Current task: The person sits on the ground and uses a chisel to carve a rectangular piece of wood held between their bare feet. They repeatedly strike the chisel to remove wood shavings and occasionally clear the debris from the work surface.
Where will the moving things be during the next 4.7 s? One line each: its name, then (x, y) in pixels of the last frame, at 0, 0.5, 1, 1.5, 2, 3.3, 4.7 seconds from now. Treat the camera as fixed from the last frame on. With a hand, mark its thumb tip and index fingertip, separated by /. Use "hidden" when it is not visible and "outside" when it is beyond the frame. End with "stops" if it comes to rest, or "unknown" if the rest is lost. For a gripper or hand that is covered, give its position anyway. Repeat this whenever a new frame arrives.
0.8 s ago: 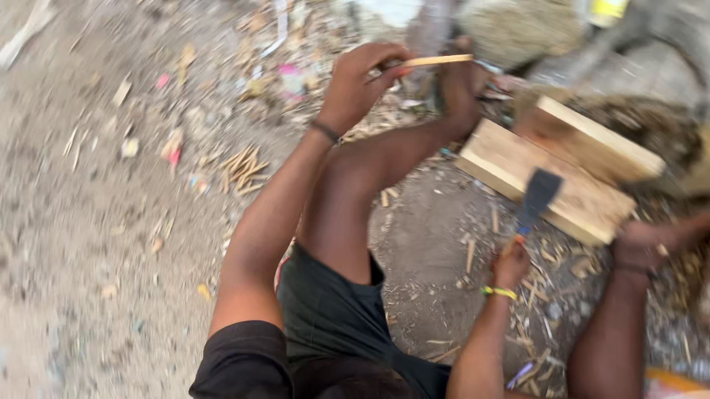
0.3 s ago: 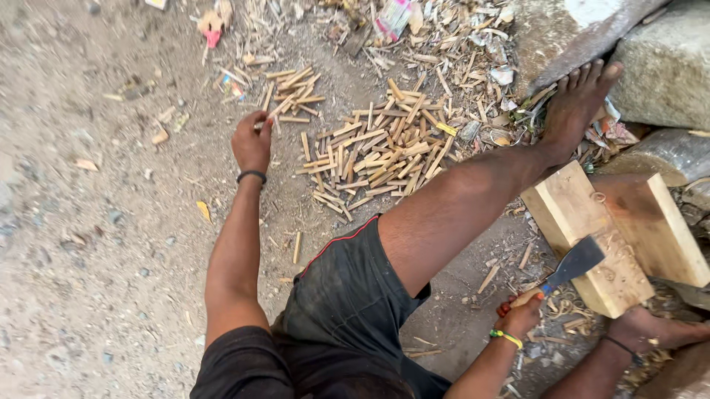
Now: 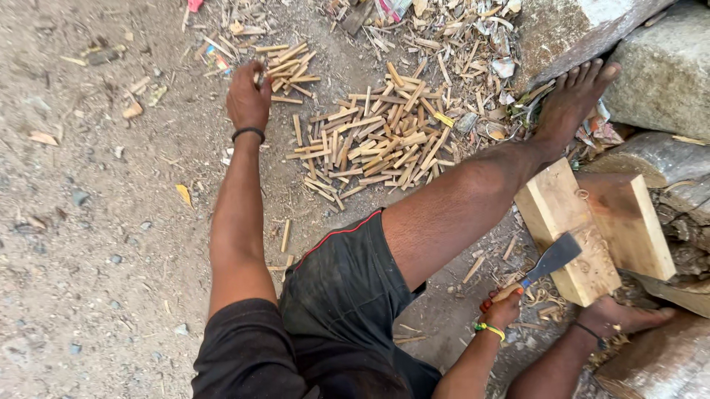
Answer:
wide-blade chisel with wooden handle: (534, 275) (534, 269) (525, 276) (529, 275) (532, 276) (549, 288) (544, 286)
small pale wooden stick: (259, 79) (275, 52) (275, 52) hidden hidden hidden hidden
small pale wooden stick: hidden hidden hidden (390, 72) outside (637, 236) (631, 242)
left hand: (272, 79)/(260, 67) (329, 107)/(325, 97) (347, 105)/(345, 102) (389, 58)/(386, 54) (649, 168)/(661, 152) (575, 219)/(577, 225) (565, 212)/(592, 210)
right hand: (617, 273)/(691, 307) (615, 266)/(691, 298) (658, 282)/(703, 302) (636, 281)/(708, 316) (525, 293)/(514, 291) (645, 321)/outside (645, 314)/outside

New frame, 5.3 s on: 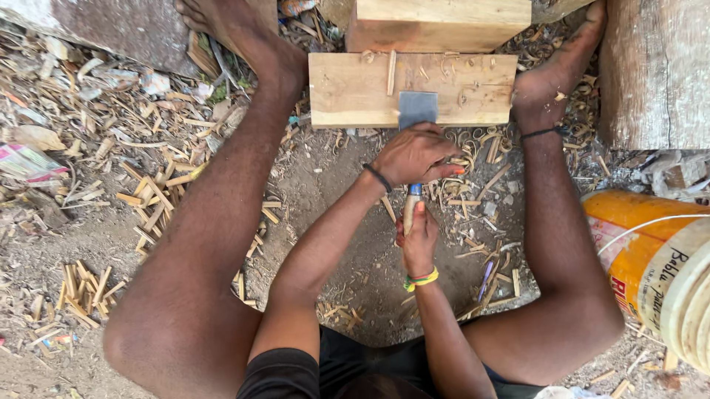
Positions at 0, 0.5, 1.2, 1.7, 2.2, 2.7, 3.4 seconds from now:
wide-blade chisel with wooden handle: (416, 172) (414, 175) (410, 175) (411, 154) (412, 143) (413, 143) (467, 151)
left hand: (461, 175)/(457, 153) (456, 169)/(439, 165) (451, 160)/(443, 153) (445, 135)/(452, 126) (457, 129)/(450, 115) (454, 120)/(444, 110) (513, 155)/(505, 143)
right hand: (527, 55)/(594, 13) (521, 55)/(596, 8) (509, 61)/(590, 17) (524, 59)/(588, 25) (537, 70)/(610, 18) (526, 56)/(600, 8) (506, 66)/(605, 23)

